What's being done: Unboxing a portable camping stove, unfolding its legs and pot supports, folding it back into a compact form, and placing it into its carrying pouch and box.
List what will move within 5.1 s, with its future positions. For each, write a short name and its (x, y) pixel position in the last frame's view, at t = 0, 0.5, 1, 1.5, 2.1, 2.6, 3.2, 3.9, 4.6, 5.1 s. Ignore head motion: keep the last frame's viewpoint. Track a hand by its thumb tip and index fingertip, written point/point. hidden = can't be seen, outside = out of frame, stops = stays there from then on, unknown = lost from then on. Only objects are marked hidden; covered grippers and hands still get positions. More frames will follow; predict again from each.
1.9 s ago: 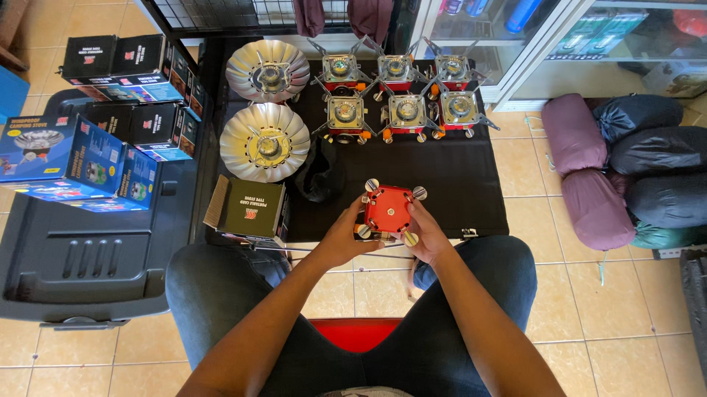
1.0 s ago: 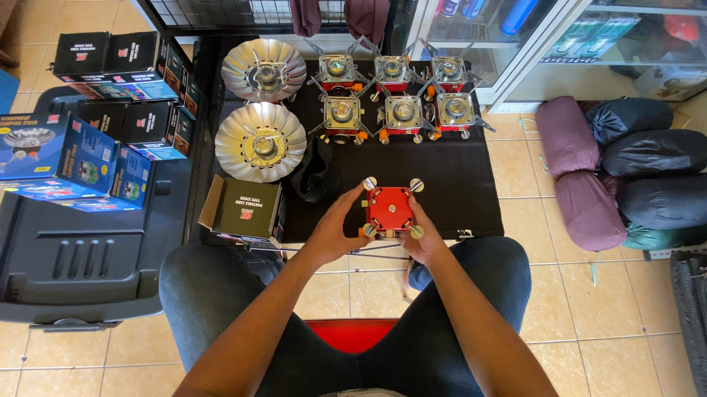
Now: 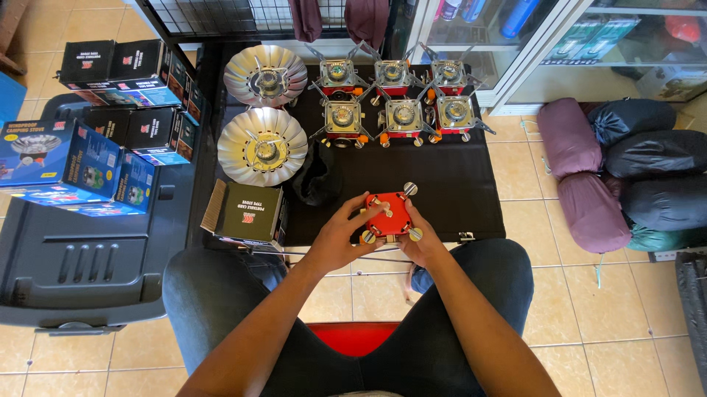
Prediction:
red folding camping stove: (388, 214) (390, 212) (388, 215) (381, 218) (385, 217) (381, 219) (368, 208) (372, 212) stops
left hand: (378, 244)/(385, 203) (369, 245)/(371, 191) (380, 239)/(369, 196) (380, 231)/(367, 199) (376, 225)/(372, 207) (373, 222)/(369, 207) (360, 208)/(355, 195) (369, 216)/(358, 198) (371, 217)/(360, 202) (371, 213)/(359, 205)
right hand: (407, 198)/(390, 202) (412, 197)/(390, 200) (409, 197)/(387, 205) (399, 203)/(384, 202) (405, 200)/(389, 209) (396, 205)/(378, 207) (398, 227)/(384, 199) (394, 224)/(393, 193) (386, 221)/(401, 182) (374, 238)/(380, 195)

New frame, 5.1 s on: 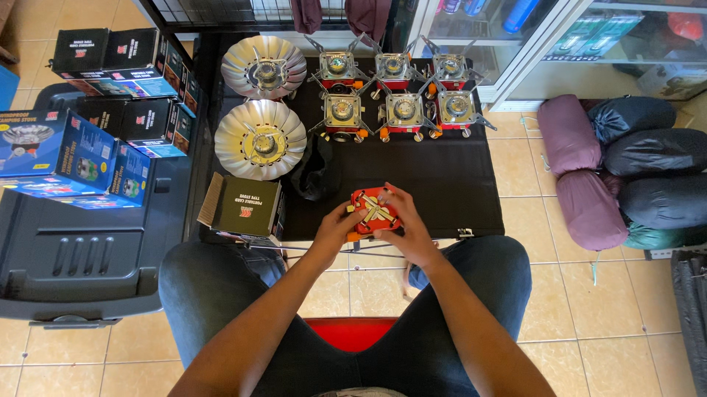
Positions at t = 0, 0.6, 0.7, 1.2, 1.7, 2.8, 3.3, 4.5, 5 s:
left hand: (370, 209)/(358, 201) (374, 217)/(363, 200) (374, 218)/(363, 199) (377, 226)/(360, 198) (376, 221)/(360, 197) (357, 203)/(359, 193) (373, 227)/(367, 186) (367, 217)/(341, 173) (364, 211)/(357, 186)
right hand: (374, 235)/(380, 191) (395, 209)/(396, 187) (390, 211)/(390, 192) (376, 223)/(384, 195) (374, 225)/(381, 196) (371, 237)/(391, 186) (375, 231)/(388, 195) (380, 225)/(392, 187) (379, 227)/(392, 193)

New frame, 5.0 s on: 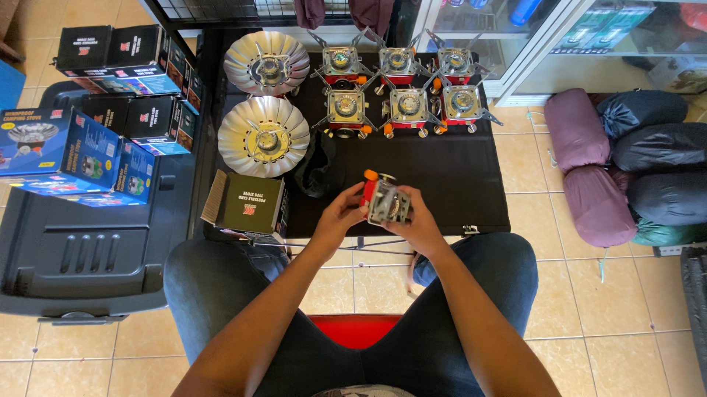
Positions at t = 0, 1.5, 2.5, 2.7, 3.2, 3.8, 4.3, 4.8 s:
red folding camping stove: (386, 204) (412, 192) (400, 200) (396, 210) (393, 219) (400, 212) (402, 201) (401, 203)
black fabric carrying pouch: (319, 168) (366, 185) (368, 192) (367, 193) (378, 182) (382, 168) (383, 162) (381, 162)
left hand: (367, 208)/(361, 182) (376, 207)/(362, 198) (372, 212)/(368, 177) (366, 217)/(370, 175) (362, 209)/(385, 182) (376, 218)/(404, 197) (366, 205)/(370, 183) (376, 194)/(376, 190)
right hand: (383, 224)/(396, 189) (421, 197)/(423, 182) (412, 211)/(412, 184) (408, 222)/(405, 192) (397, 213)/(396, 203) (396, 206)/(405, 204) (403, 197)/(415, 199) (400, 198)/(410, 197)

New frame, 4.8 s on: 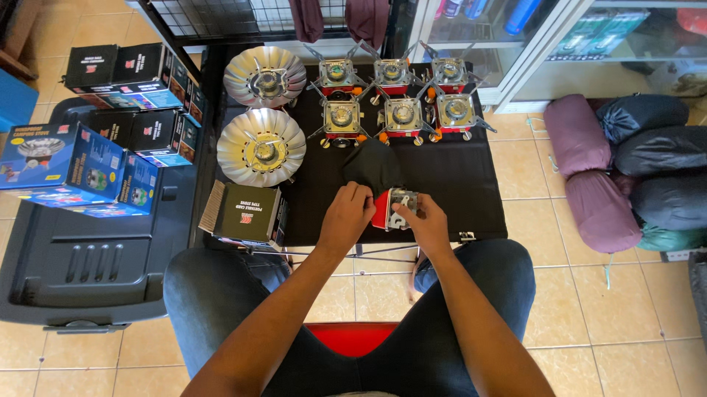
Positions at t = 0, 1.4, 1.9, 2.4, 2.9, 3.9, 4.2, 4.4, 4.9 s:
black fabric carrying pouch: (373, 170) (368, 180) (371, 179) (371, 181) (372, 181) (364, 188) (361, 189) (360, 187) (371, 193)
left hand: (369, 200)/(369, 197) (372, 221)/(376, 206) (360, 221)/(360, 215) (367, 226)/(364, 221) (361, 223)/(358, 221) (364, 222)/(361, 228) (365, 218)/(362, 214) (362, 219)/(359, 219) (378, 228)/(374, 230)
right hand: (393, 205)/(404, 203) (394, 205)/(401, 207) (401, 197)/(401, 210) (409, 194)/(397, 210) (415, 195)/(397, 211) (410, 195)/(396, 206) (406, 197)/(394, 209) (404, 197)/(396, 210) (398, 204)/(404, 209)

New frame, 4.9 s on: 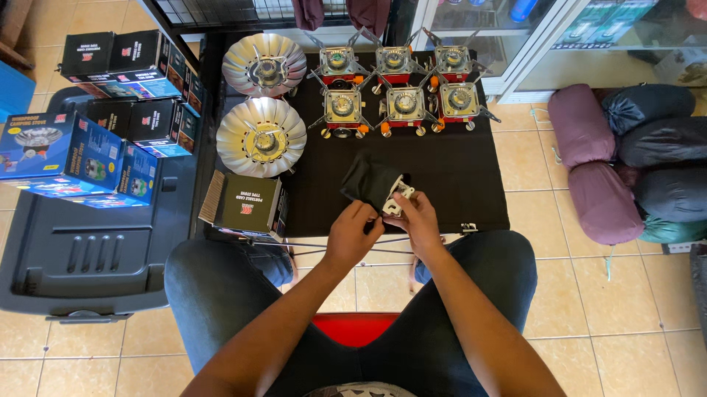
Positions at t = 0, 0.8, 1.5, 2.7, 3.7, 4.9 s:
red folding camping stove: (395, 198) (389, 198) (390, 208) (390, 203) (408, 200) (375, 196)
black fabric carrying pouch: (371, 183) (371, 181) (373, 184) (368, 181) (389, 178) (379, 198)
left hand: (378, 218)/(375, 220) (370, 204)/(362, 206) (378, 214)/(373, 212) (351, 185)/(343, 186) (386, 224)/(379, 226) (359, 199)/(346, 194)
right hand: (398, 194)/(404, 200) (375, 206)/(402, 194) (374, 211)/(397, 195) (381, 216)/(392, 184) (394, 203)/(414, 191) (364, 203)/(391, 194)

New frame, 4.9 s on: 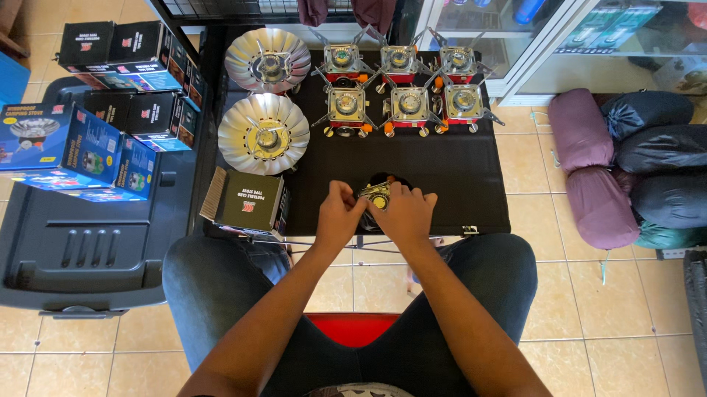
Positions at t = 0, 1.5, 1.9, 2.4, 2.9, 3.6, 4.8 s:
left hand: (362, 199)/(349, 194) (371, 196)/(372, 194) (366, 195)/(370, 191) (365, 191)/(378, 177) (357, 195)/(373, 178) (382, 190)/(381, 191) (373, 180)/(375, 190)
right hand: (368, 204)/(394, 195) (401, 200)/(397, 196) (394, 203)/(389, 201) (403, 197)/(427, 171) (411, 190)/(408, 190) (411, 186)/(409, 185) (404, 193)/(404, 183)

